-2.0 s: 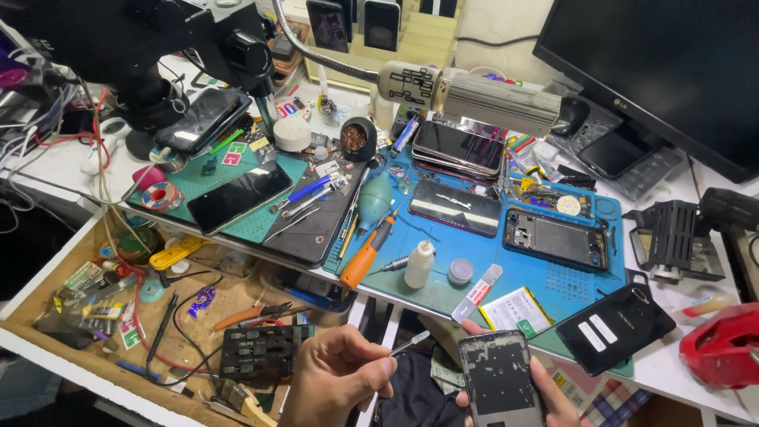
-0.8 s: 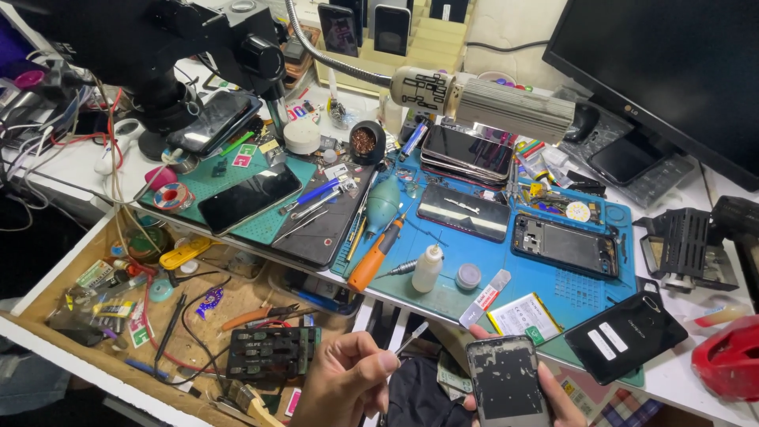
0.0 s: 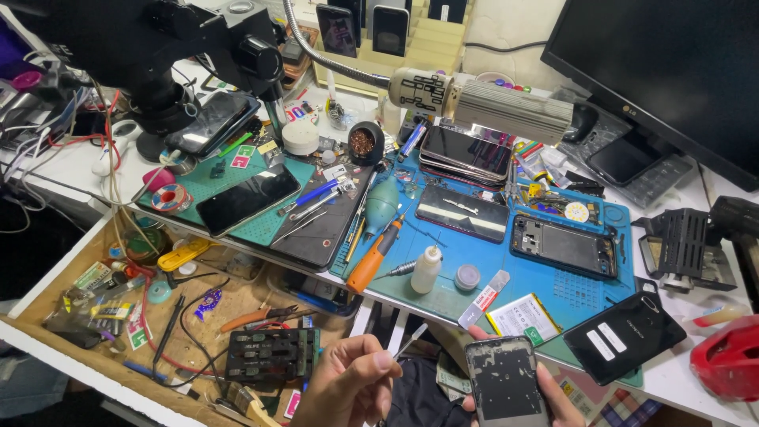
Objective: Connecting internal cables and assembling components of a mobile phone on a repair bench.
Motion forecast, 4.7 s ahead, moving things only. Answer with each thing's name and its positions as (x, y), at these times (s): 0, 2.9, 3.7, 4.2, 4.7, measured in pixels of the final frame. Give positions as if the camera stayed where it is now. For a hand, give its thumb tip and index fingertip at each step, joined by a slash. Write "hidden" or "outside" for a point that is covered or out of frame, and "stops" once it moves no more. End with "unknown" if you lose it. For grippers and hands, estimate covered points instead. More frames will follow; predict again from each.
grey and black phone midframe: (508, 383) (519, 366) (556, 378) (575, 374) (518, 371)
left hand: (392, 356)/(388, 376) outside unknown
right hand: (539, 353)/(477, 336) (560, 346)/(496, 331) (608, 400)/(610, 341) outside/(654, 343) outside

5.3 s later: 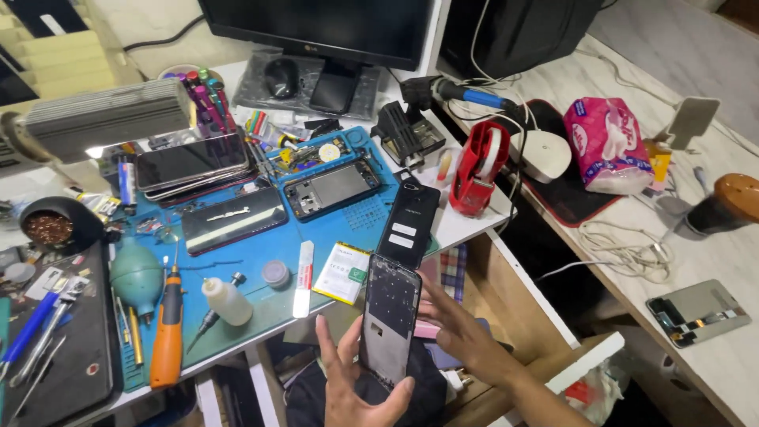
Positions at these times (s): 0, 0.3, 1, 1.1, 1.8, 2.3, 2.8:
grey and black phone midframe: (389, 323) (424, 338) (523, 214) (537, 212) (516, 211) (513, 212) (496, 217)
black Oppo phone back cover: (408, 224) (408, 224) (408, 224) (415, 225) (412, 203) (377, 201) (332, 172)
left hand: (409, 380)/(317, 318) (433, 390)/(344, 314) (407, 311)/(383, 265) (429, 277)/(404, 236) (422, 231)/(378, 182) (352, 204)/(360, 214) (304, 154)/(305, 157)
right hand: (437, 343)/(421, 280) (435, 389)/(387, 311) (535, 239)/(476, 199) (552, 233)/(496, 190) (529, 224)/(473, 199) (527, 223)/(477, 197) (508, 229)/(457, 207)

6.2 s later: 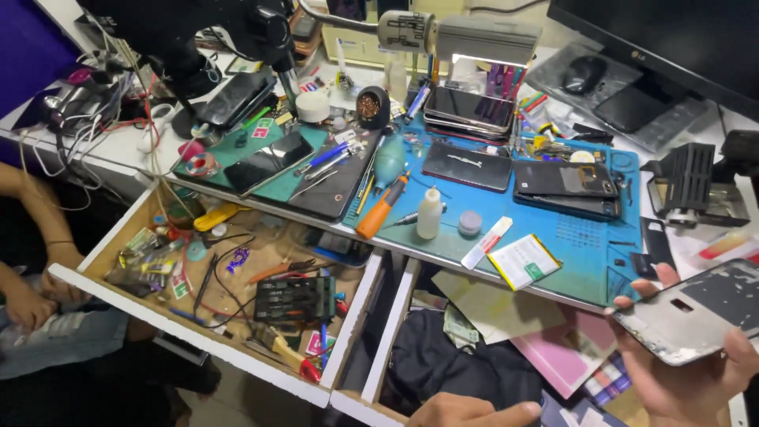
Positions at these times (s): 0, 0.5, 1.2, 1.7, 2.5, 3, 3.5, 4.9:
grey and black phone midframe: (697, 311) (691, 313) (655, 318) (694, 285) (664, 299) (681, 310) (690, 308) (691, 321)
orange and black rotary tool: (382, 208) (382, 208) (462, 250) (495, 295) (490, 286) (482, 280) (481, 275) (507, 333)
left hand: outside/(540, 402) (392, 215)/(373, 207) (466, 282)/(450, 255) (510, 321)/(498, 304) (503, 324)/(491, 257) (495, 322)/(479, 246) (488, 316)/(472, 245) (518, 337)/(533, 312)
right hand: (733, 333)/(661, 273) (710, 331)/(644, 276) (676, 318)/(643, 261) (691, 313)/(663, 243) (609, 312)/(663, 253) (627, 328)/(679, 263) (634, 323)/(690, 252) (609, 302)/(677, 255)

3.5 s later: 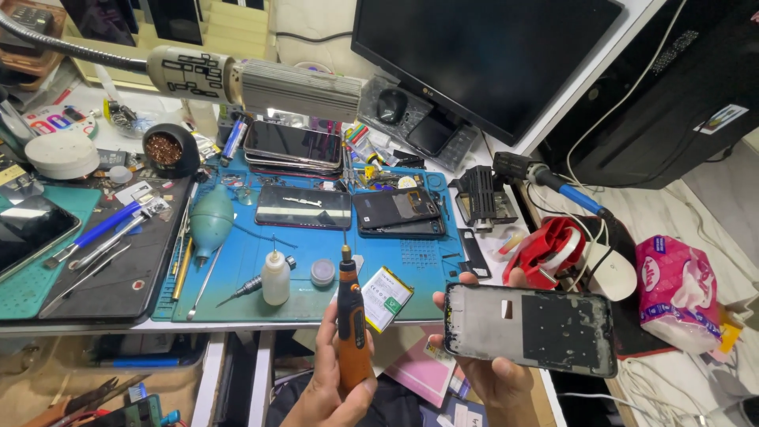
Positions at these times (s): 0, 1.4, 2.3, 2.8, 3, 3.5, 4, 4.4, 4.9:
grey and black phone midframe: (529, 329) (531, 338) (523, 335) (528, 325) (524, 316) (518, 314) (530, 315) (522, 314) (522, 312)
orange and black rotary tool: (351, 332) (389, 381) (382, 366) (360, 352) (323, 360) (344, 369) (341, 363) (334, 357) (331, 353)
left hand: (370, 381)/(335, 302) (402, 390)/(406, 350) (390, 382)/(395, 333) (373, 364)/(374, 323) (327, 335)/(336, 298) (354, 350)/(354, 304) (345, 344)/(344, 299) (333, 342)/(334, 302) (323, 338)/(317, 296)
right hand: (498, 357)/(515, 275) (472, 338)/(508, 280) (475, 342)/(497, 278) (478, 335)/(503, 272) (485, 333)/(496, 271) (482, 333)/(489, 270) (506, 321)/(500, 283) (499, 321)/(492, 284) (497, 318)/(488, 282)

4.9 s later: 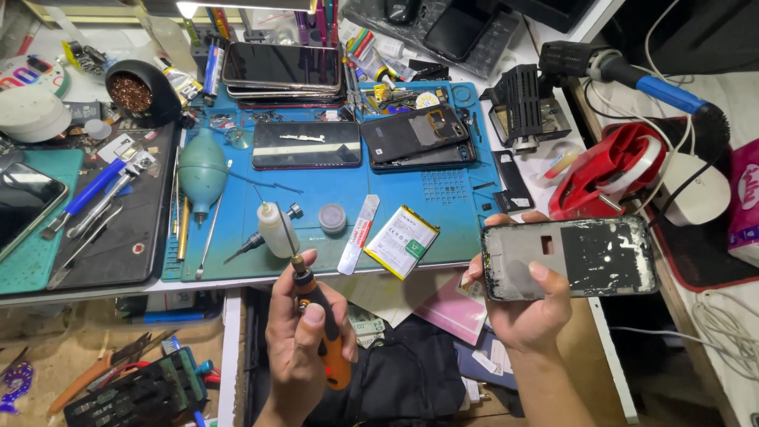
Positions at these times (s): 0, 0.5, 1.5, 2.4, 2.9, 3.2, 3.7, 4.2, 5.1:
grey and black phone midframe: (568, 259) (558, 262) (584, 325) (568, 319) (549, 289) (527, 231) (501, 225) stops
orange and black rotary tool: (321, 326) (343, 330) (410, 337) (402, 326) (371, 309) (353, 299) (392, 260) (389, 280) (388, 284)
left hand: (316, 305)/(311, 253) (352, 319)/(343, 257) (415, 353)/(425, 300) (407, 342)/(416, 292) (385, 322)/(390, 269) (368, 307)/(362, 252) (409, 268)/(405, 213) (402, 288)/(401, 246) (399, 290)/(401, 248)
right hand: (534, 267)/(523, 221) (525, 270)/(510, 225) (541, 310)/(532, 254) (522, 306)/(511, 255) (495, 278)/(495, 236) (482, 217)/(488, 186) (465, 209)/(454, 184) (466, 205)/(482, 180) (458, 218)/(477, 183)

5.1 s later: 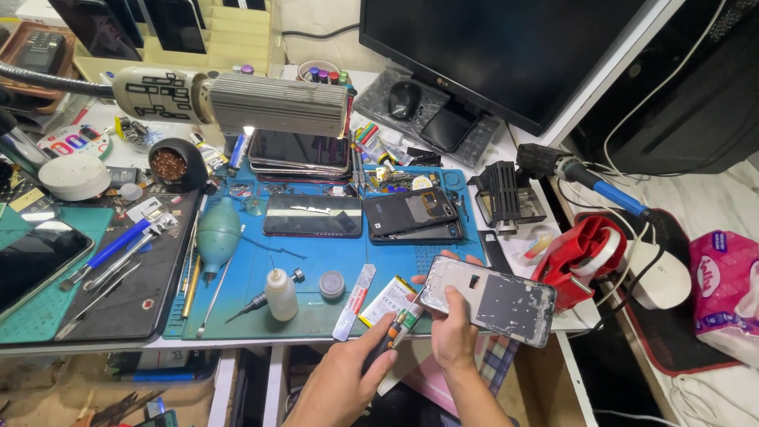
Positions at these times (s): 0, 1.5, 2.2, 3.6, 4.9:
grey and black phone midframe: (487, 300) (460, 308) (471, 310) (476, 298) (475, 299)
left hand: (392, 354)/(395, 313) (383, 362)/(396, 297) (390, 366)/(404, 314) (382, 342)/(390, 312) (382, 342)/(393, 318)
right hand: (448, 288)/(464, 259) (421, 312)/(421, 276) (433, 308)/(434, 273) (434, 293)/(443, 263) (433, 291)/(442, 262)

